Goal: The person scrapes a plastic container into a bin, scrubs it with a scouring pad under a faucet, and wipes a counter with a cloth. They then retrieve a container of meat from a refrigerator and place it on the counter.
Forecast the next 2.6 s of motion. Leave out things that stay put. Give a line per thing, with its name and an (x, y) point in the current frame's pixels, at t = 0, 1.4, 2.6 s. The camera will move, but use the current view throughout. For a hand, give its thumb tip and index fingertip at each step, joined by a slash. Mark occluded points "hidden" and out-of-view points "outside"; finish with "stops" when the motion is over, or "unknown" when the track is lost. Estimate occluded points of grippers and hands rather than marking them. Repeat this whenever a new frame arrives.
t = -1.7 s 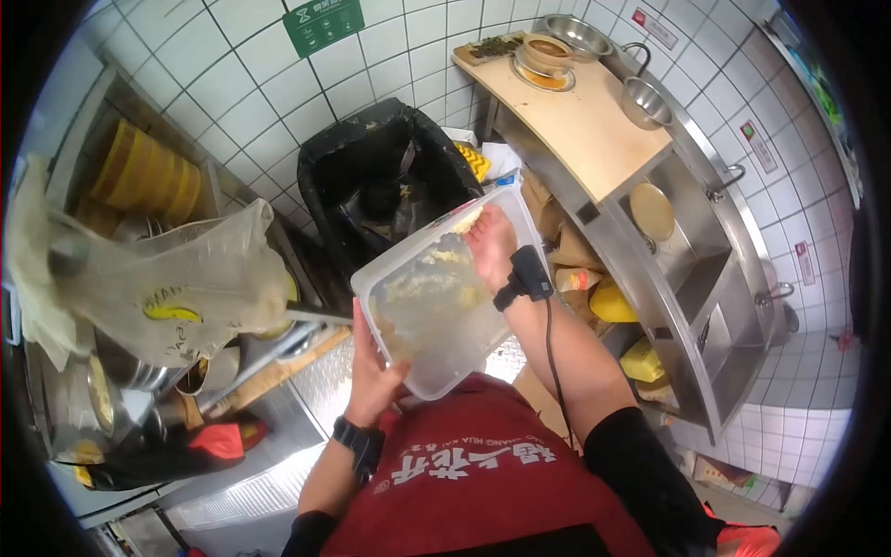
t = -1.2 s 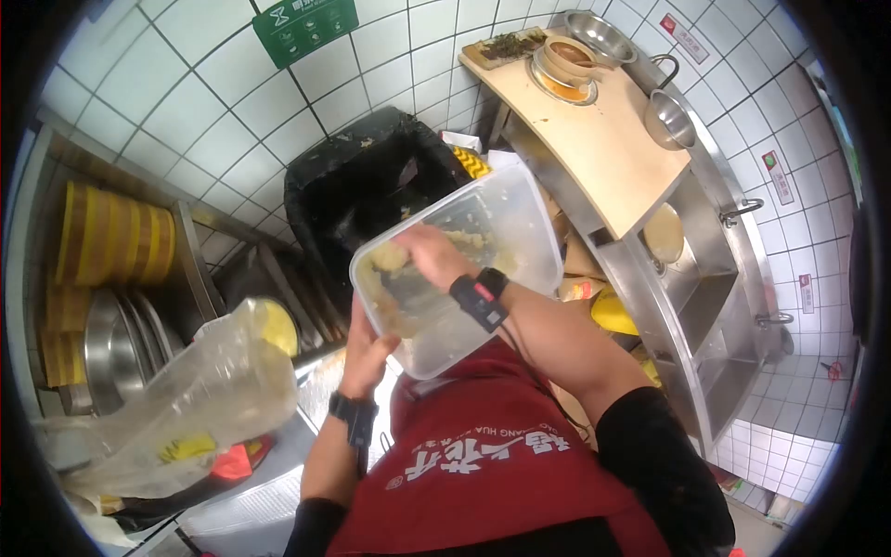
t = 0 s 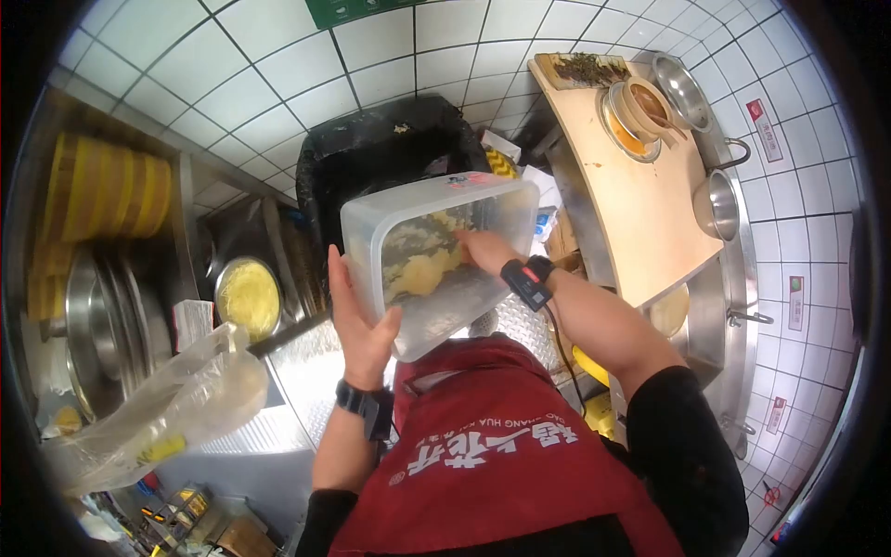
translucent plastic container: (434, 262) (299, 276) (394, 280)
left hand: (398, 306)/(334, 248) (268, 330)/(238, 311) (323, 320)/(304, 275)
right hand: (457, 241)/(457, 241) (413, 260)/(418, 237) (406, 304)/(409, 296)

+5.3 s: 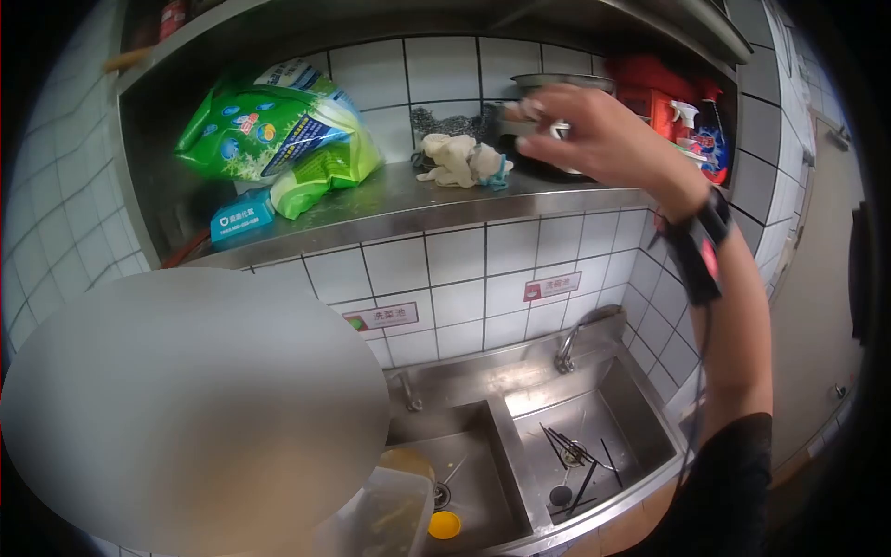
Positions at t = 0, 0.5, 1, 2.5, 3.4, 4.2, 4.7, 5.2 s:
translucent plastic container: hidden hidden (353, 508) (390, 488) (384, 475) (354, 458) stops
steel wool scouring pad: (452, 128) (450, 117) (446, 103) (376, 494) (375, 481) (351, 467) stops

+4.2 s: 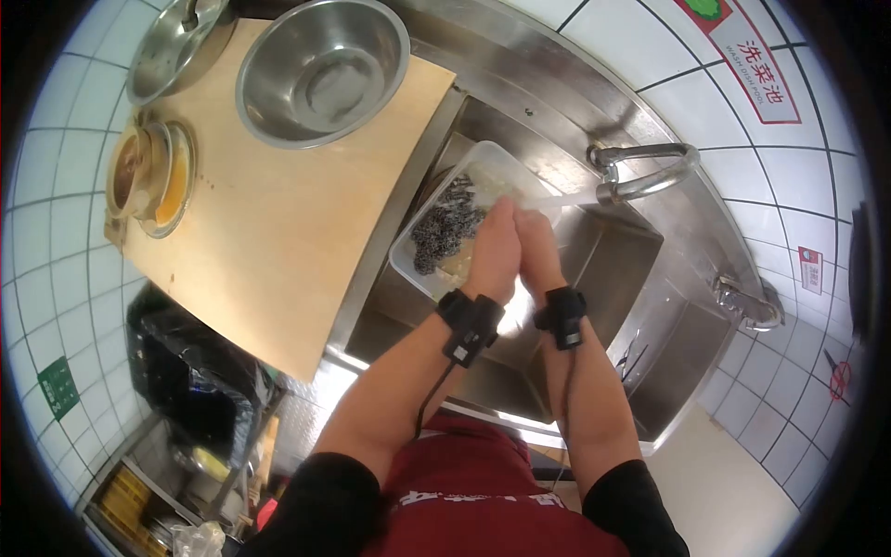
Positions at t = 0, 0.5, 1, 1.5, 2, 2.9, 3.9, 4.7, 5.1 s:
translucent plastic container: (471, 220) (471, 220) (471, 220) (471, 220) (471, 220) (485, 232) (525, 255) (517, 277) (541, 263)
steel wool scouring pad: (445, 226) (445, 226) (445, 226) (445, 226) (445, 226) (443, 229) (461, 278) (526, 234) (497, 231)
left hand: (511, 201)/(524, 209) (555, 228)/(543, 184) (546, 239)/(529, 190) (519, 207)/(522, 200) (458, 243)/(468, 240) (426, 281)/(415, 251) (435, 297)/(433, 251) (453, 304)/(414, 237) (463, 312)/(417, 238)
right hand: (503, 209)/(496, 221) (541, 196)/(512, 186) (576, 196)/(522, 185) (527, 208)/(499, 209) (503, 203)/(495, 199) (443, 244)/(466, 197) (475, 279)/(457, 243) (539, 215)/(515, 200) (510, 213)/(481, 206)

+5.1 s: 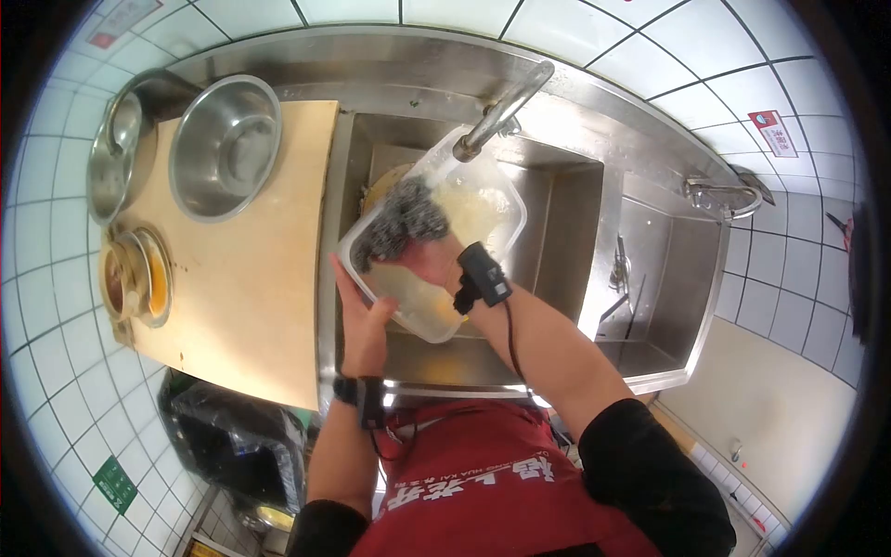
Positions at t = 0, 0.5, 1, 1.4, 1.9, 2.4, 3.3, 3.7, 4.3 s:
translucent plastic container: (434, 237) (424, 229) (423, 249) (400, 258) (361, 226) (349, 234) (420, 257) (450, 255) (436, 237)
steel wool scouring pad: (402, 223) (388, 268) (396, 295) (418, 257) (423, 227) (442, 233) (408, 267) (386, 279) (400, 305)
left hand: (392, 303)/(342, 254) (371, 293)/(325, 253) (377, 300)/(324, 265) (360, 305)/(307, 274) (372, 300)/(251, 274) (325, 322)/(229, 294) (352, 295)/(321, 257) (361, 291)/(338, 247) (360, 271)/(331, 232)
right hand: (412, 202)/(387, 206) (383, 278)/(371, 287) (403, 305)/(409, 301) (425, 235)/(420, 218) (444, 213)/(449, 198) (458, 207)/(454, 179) (421, 239)/(414, 225) (395, 257)/(384, 247) (384, 300)/(371, 293)

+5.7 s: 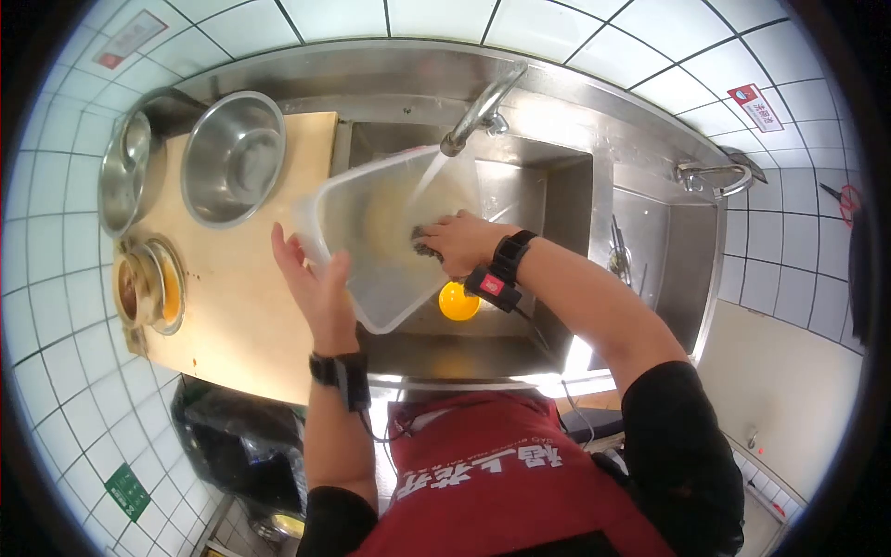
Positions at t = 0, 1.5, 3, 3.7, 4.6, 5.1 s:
translucent plastic container: (390, 234) (388, 190) (411, 212) (448, 238) (403, 248) (401, 222)
steel wool scouring pad: (425, 241) (476, 181) (469, 208) (407, 264) (392, 217) (451, 210)
left hand: (340, 254)/(281, 226) (382, 255)/(362, 230) (400, 279)/(397, 257) (419, 296)/(424, 286) (390, 286)/(370, 267) (398, 269)/(357, 243)
right hand: (450, 267)/(435, 250) (457, 214)/(450, 209) (453, 233)/(453, 215) (396, 235)/(384, 235) (419, 236)/(392, 207) (443, 199)/(448, 164)

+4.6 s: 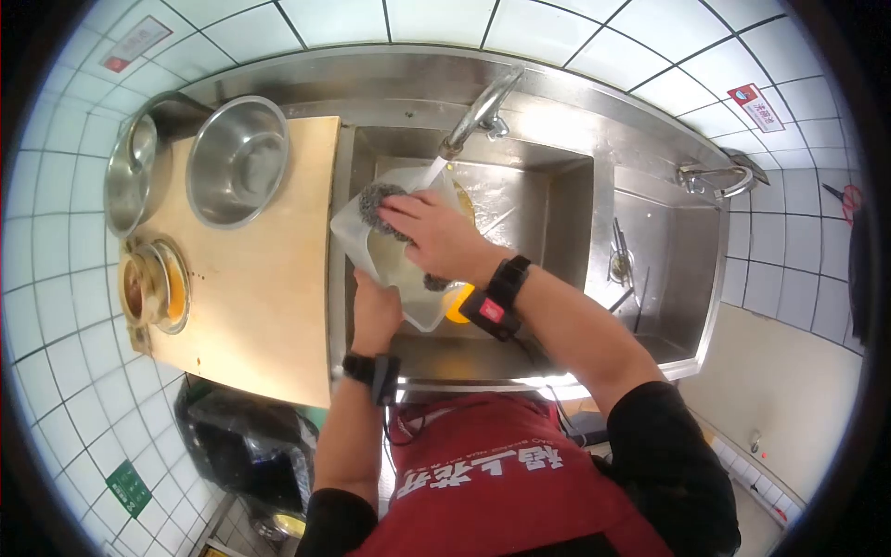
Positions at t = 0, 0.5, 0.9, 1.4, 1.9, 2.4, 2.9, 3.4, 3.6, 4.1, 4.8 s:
translucent plastic container: (404, 251) (402, 225) (402, 231) (432, 214) (413, 242) (438, 237) (425, 248) (440, 265) (450, 266) (450, 270) (427, 262)
steel wool scouring pad: (393, 220) (451, 213) (468, 238) (504, 229) (471, 237) (434, 312) (430, 317) (420, 231) (412, 202) (426, 199) (457, 204)
left hand: (390, 287)/(372, 269) (399, 271)/(359, 245) (442, 255)/(432, 205) (374, 240)/(336, 211) (426, 307)/(385, 235) (404, 273)/(358, 229) (376, 266)/(357, 246) (383, 289)/(374, 255) (386, 292)/(379, 257) (391, 299)/(385, 268) (375, 286)/(370, 261)
right hand: (418, 238)/(392, 210) (443, 202)/(448, 167) (461, 193)/(448, 194) (513, 186)/(485, 175) (452, 185)/(434, 194) (399, 303)/(396, 304) (447, 325)/(443, 323) (423, 204)/(422, 183) (424, 209)/(411, 179) (437, 212)/(430, 197) (472, 198)/(473, 173)

